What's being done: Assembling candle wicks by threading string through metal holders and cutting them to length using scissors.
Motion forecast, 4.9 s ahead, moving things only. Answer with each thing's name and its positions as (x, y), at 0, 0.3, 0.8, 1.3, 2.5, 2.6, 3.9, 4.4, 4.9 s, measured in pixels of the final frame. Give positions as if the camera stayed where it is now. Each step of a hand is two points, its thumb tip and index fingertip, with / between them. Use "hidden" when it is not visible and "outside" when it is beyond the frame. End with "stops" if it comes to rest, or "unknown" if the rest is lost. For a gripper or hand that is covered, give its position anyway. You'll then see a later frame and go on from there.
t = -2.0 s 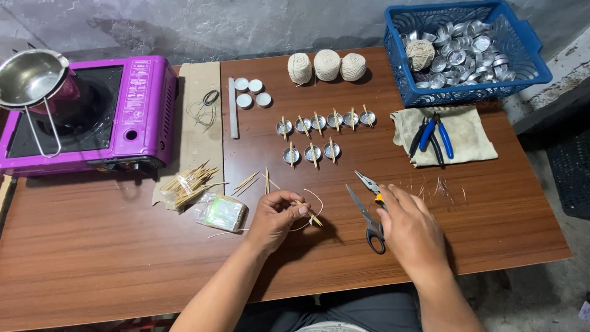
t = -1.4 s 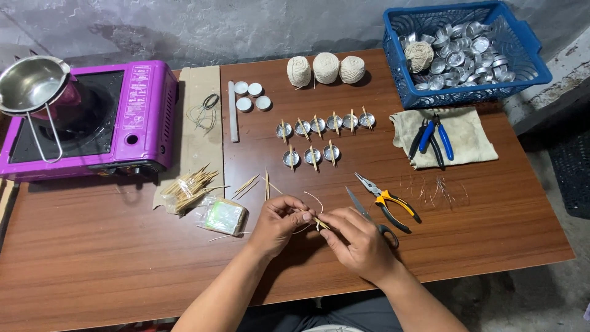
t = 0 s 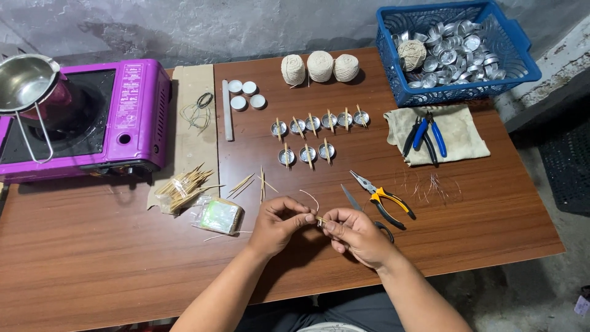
toothpick wick holder with wick: (319, 220) (317, 215) (322, 216) (328, 211) (321, 216) (321, 218) hidden (322, 201) (320, 193)
aluminium tealight cup: hidden hidden hidden hidden hidden hidden hidden outside (350, 124)
left hand: (316, 216)/(308, 208) (313, 207)/(306, 201) (319, 220)/(317, 215) (320, 220)/(319, 217) (320, 224)/(323, 219) (320, 227)/(321, 226) unknown
right hand: (324, 224)/(321, 227) (317, 221)/(316, 212) (331, 212)/(325, 210) (330, 216)/(334, 202) (326, 213)/(322, 213) (326, 213)/(322, 214) (432, 34)/(429, 33) (454, 1)/(452, 0) (360, 135)/(353, 129)

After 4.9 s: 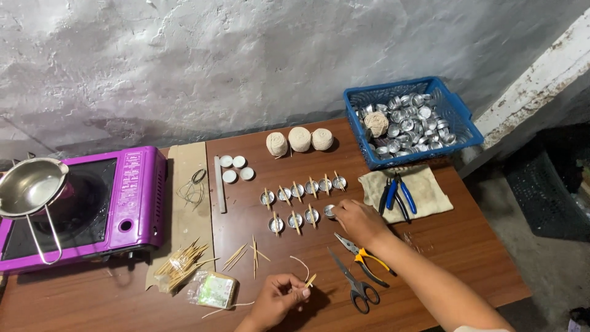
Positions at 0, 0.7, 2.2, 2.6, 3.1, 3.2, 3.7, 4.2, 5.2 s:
toothpick wick holder with wick: (310, 281) (289, 258) (326, 211) stops
long white wick string: (302, 267) (302, 267) (302, 267) (283, 298) (289, 290) (287, 288) (284, 290) (255, 302) (259, 302)
left hand: (310, 291)/(306, 295) (291, 267)/(291, 272) (325, 298)/(321, 298) (302, 290)/(299, 283) (286, 289)/(288, 287) (286, 287)/(285, 287) (280, 289)/(277, 291) (309, 299)/(306, 278) (304, 290)/(306, 285)
right hand: (340, 218)/(334, 213) (327, 228)/(327, 206) (326, 221)/(341, 236) (327, 252)/(325, 248) (306, 285)/(303, 282) (304, 284)/(305, 281) (316, 285)/(312, 285) (311, 292)/(312, 288) (366, 301)/(357, 278)

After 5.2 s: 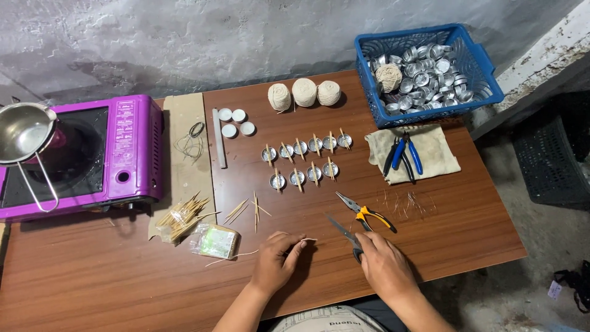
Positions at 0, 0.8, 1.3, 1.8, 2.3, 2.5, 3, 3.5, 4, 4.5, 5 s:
black-handled scissors: (351, 239) (325, 266) (320, 267) stops
left hand: (304, 244)/(306, 239) (302, 243)/(302, 233) (301, 244)/(291, 218) (297, 239)/(292, 227) (293, 237)/(295, 240) (294, 238)/(295, 242) (291, 235)/(293, 236) (294, 236)/(295, 236) (294, 236)/(294, 239) stops
right hand: (364, 256)/(357, 235) (330, 288)/(322, 275) (325, 286)/(318, 273) stops

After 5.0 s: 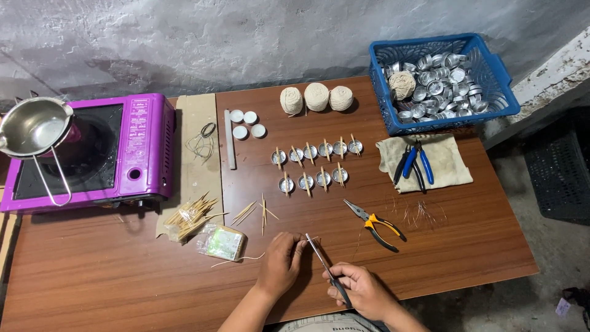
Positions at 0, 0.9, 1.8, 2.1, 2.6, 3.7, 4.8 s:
black-handled scissors: (329, 271) (330, 270) (330, 270) (330, 271) (361, 256) (367, 254) (373, 254)
pair of wooden toothpicks: (264, 212) (264, 212) (264, 212) (264, 212) (264, 212) (269, 203) (280, 218)
left hand: (304, 242)/(303, 246) (303, 242)/(303, 246) (300, 240)/(299, 243) (299, 240)/(299, 242) (306, 247)/(305, 241) (256, 216)/(257, 216) (279, 224)/(282, 217)
right hand: (327, 290)/(323, 279) (329, 290)/(326, 279) (326, 291)/(324, 278) (326, 293)/(324, 279) (356, 278)/(365, 255) (375, 275)/(368, 258) (328, 228)/(326, 230)

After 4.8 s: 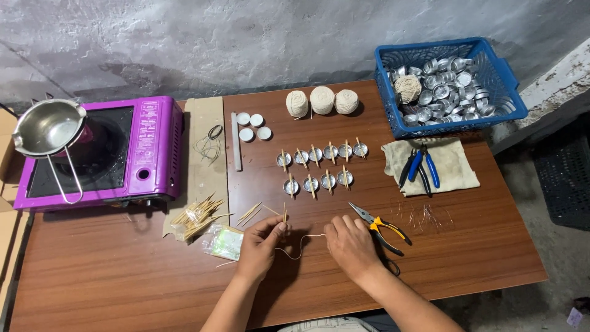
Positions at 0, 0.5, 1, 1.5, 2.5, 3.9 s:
short white wick piece: hidden (325, 236) (329, 237) (323, 244) (318, 250) (318, 255)
pair of wooden toothpicks: (285, 219) (300, 234) (311, 245) (314, 248) (316, 252) (317, 256)
left hand: (283, 226)/(286, 219) (300, 240)/(302, 232) (315, 249)/(314, 245) (315, 255)/(318, 250) (315, 257)/(316, 265) (318, 260)/(318, 262)
right hand: (333, 231)/(330, 232) (334, 240)/(331, 237) (331, 244)/(325, 232) (326, 246)/(323, 241) (318, 253)/(314, 251) (322, 257)/(318, 256)

